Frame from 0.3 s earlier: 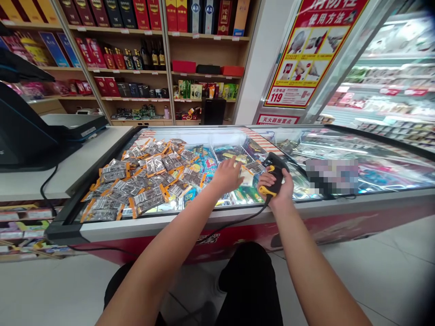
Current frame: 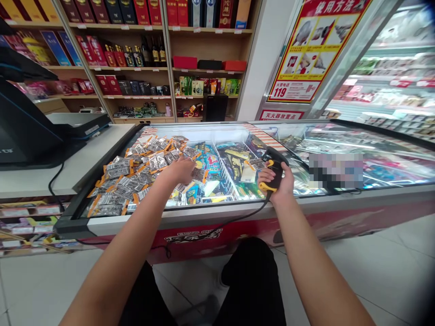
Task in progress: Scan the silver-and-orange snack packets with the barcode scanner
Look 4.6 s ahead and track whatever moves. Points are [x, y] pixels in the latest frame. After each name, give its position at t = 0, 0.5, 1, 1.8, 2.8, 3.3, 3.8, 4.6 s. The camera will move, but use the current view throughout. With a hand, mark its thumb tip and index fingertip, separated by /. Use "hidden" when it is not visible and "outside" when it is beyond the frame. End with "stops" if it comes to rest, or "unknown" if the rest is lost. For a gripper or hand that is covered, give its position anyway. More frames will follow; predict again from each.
black and yellow barcode scanner: [273, 169] [261, 173] [259, 175] [268, 168] [268, 169] [266, 171] [265, 172] [263, 173]
silver-and-orange snack packet: [192, 172] [207, 146] [213, 151] hidden hidden hidden hidden hidden
silver-and-orange snack packet: hidden hidden hidden hidden [210, 154] [226, 155] [228, 153] [217, 150]
left hand: [188, 179]/[195, 173] [208, 150]/[202, 148] [211, 163]/[209, 154] [218, 172]/[217, 164] [222, 161]/[219, 158] [226, 162]/[223, 147] [231, 157]/[226, 144] [225, 161]/[217, 145]
right hand: [281, 160]/[272, 164] [262, 163]/[253, 170] [261, 166]/[250, 175] [271, 158]/[263, 165] [272, 160]/[264, 165] [267, 161]/[260, 168] [265, 163]/[258, 171] [262, 163]/[257, 172]

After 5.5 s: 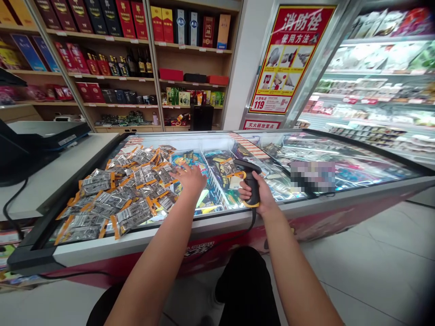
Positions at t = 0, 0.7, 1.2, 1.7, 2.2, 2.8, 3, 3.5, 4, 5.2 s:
silver-and-orange snack packet: hidden [185, 170] [205, 164] [213, 161] [216, 163] hidden hidden hidden hidden hidden
silver-and-orange snack packet: hidden hidden [180, 171] [180, 171] [180, 171] [180, 171] [179, 170] [202, 163] [203, 157] hidden
left hand: [205, 174]/[193, 168] [207, 173]/[197, 165] [205, 173]/[204, 161] [211, 169]/[210, 160] [214, 173]/[211, 162] [225, 180]/[221, 167] [196, 172]/[189, 165] [203, 168]/[199, 161] [206, 161]/[198, 152] [195, 172]/[182, 166]
right hand: [251, 171]/[245, 178] [252, 172]/[244, 178] [250, 172]/[243, 179] [250, 174]/[242, 182] [255, 173]/[246, 181] [253, 171]/[248, 180] [252, 172]/[247, 179] [245, 176]/[245, 186] [243, 178]/[238, 187] [247, 176]/[239, 182]

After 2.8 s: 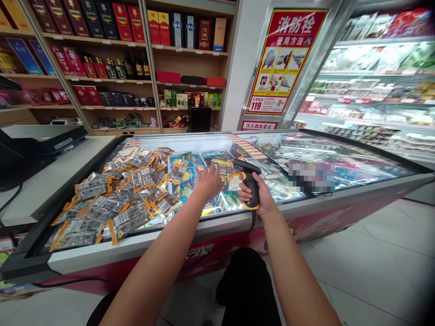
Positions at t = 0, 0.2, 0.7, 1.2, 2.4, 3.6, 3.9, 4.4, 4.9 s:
black and yellow barcode scanner: [251, 182] [249, 181] [244, 185] [243, 187] [244, 184] [244, 187] [247, 186] stops
silver-and-orange snack packet: [178, 172] [176, 172] [199, 165] [200, 158] hidden hidden hidden hidden hidden
silver-and-orange snack packet: hidden hidden hidden hidden hidden [206, 165] [215, 167] [217, 167] [208, 162]
left hand: [223, 181]/[219, 168] [193, 174]/[186, 167] [200, 170]/[197, 163] [203, 162]/[196, 154] [193, 173]/[180, 168] [207, 171]/[201, 163] [214, 176]/[208, 169] [215, 177]/[209, 171] [213, 177]/[203, 160]
right hand: [250, 172]/[245, 180] [250, 173]/[245, 180] [242, 177]/[242, 187] [241, 179]/[235, 188] [244, 176]/[237, 183] [244, 177]/[238, 186] [248, 177]/[240, 186] stops

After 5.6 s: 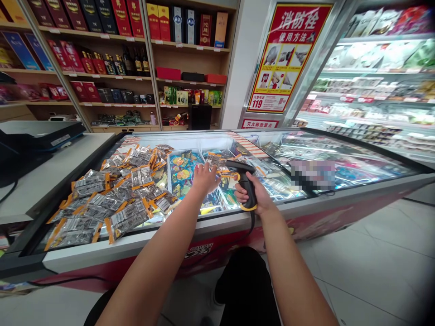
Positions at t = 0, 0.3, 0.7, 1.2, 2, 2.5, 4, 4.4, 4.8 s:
black and yellow barcode scanner: [245, 183] [246, 181] [239, 164] [210, 153] [208, 158] [209, 159] [210, 159] [210, 155] [206, 167]
silver-and-orange snack packet: hidden hidden hidden [129, 143] [182, 150] [184, 152] hidden hidden hidden
silver-and-orange snack packet: hidden hidden hidden hidden hidden hidden [160, 151] [161, 151] [179, 164]
left hand: [221, 177]/[216, 166] [226, 177]/[217, 162] [155, 158]/[154, 152] [142, 157]/[144, 153] [183, 155]/[178, 156] [183, 156]/[180, 157] [168, 158]/[166, 153] [172, 162]/[168, 158] [184, 166]/[174, 162]
right hand: [245, 173]/[241, 183] [246, 173]/[238, 180] [237, 157]/[231, 160] [207, 147]/[205, 152] [203, 149]/[202, 160] [203, 149]/[203, 159] [206, 149]/[206, 159] [208, 146]/[206, 155] [199, 156]/[201, 167]

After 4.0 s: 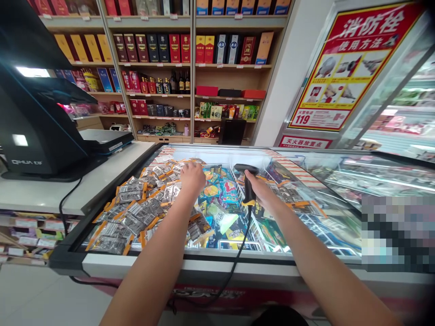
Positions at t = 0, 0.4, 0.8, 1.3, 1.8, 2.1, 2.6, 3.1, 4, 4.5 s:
black and yellow barcode scanner: [248, 182] [249, 179] [242, 191] [249, 186] [248, 186] [248, 184] [244, 184] [249, 179] [246, 190] [246, 191]
silver-and-orange snack packet: [194, 166] [194, 166] [210, 181] [223, 182] [224, 179] [225, 182] hidden hidden hidden hidden
left hand: [200, 174]/[198, 168] [203, 178]/[199, 173] [216, 185]/[205, 178] [227, 193]/[218, 172] [226, 189]/[216, 166] [228, 186]/[216, 168] [213, 184]/[212, 175] [208, 182]/[211, 178] [209, 162]/[202, 166] [208, 168]/[204, 167]
right hand: [243, 170]/[242, 181] [247, 168]/[244, 178] [236, 177]/[237, 192] [244, 171]/[242, 183] [242, 171]/[240, 185] [243, 171]/[241, 182] [238, 172]/[237, 182] [246, 168]/[244, 180] [238, 175]/[238, 190] [239, 178]/[237, 192]

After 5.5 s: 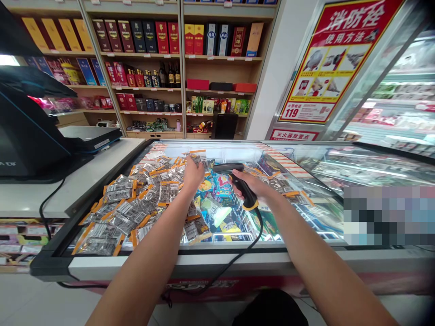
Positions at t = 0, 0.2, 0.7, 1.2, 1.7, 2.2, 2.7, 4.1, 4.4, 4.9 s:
black and yellow barcode scanner: [239, 184] [238, 179] [233, 181] [228, 177] [240, 171] [243, 170] [239, 182] [244, 169] [239, 176] [241, 185]
silver-and-orange snack packet: [198, 160] [205, 161] [208, 168] hidden hidden hidden hidden hidden hidden hidden
silver-and-orange snack packet: hidden hidden hidden hidden [203, 174] [210, 169] [205, 164] hidden hidden hidden
left hand: [199, 163]/[191, 155] [208, 167]/[202, 156] [210, 175]/[211, 171] [200, 177]/[202, 176] [209, 182]/[211, 177] [207, 177]/[202, 159] [201, 170]/[197, 154] [211, 180]/[210, 174] [202, 161]/[205, 166] [200, 159]/[202, 160]
right hand: [231, 169]/[231, 184] [231, 169]/[232, 181] [225, 171]/[224, 181] [227, 164]/[222, 176] [237, 161]/[236, 171] [240, 159]/[238, 172] [231, 169]/[233, 182] [243, 157]/[238, 170] [235, 163]/[235, 176] [233, 178]/[235, 187]

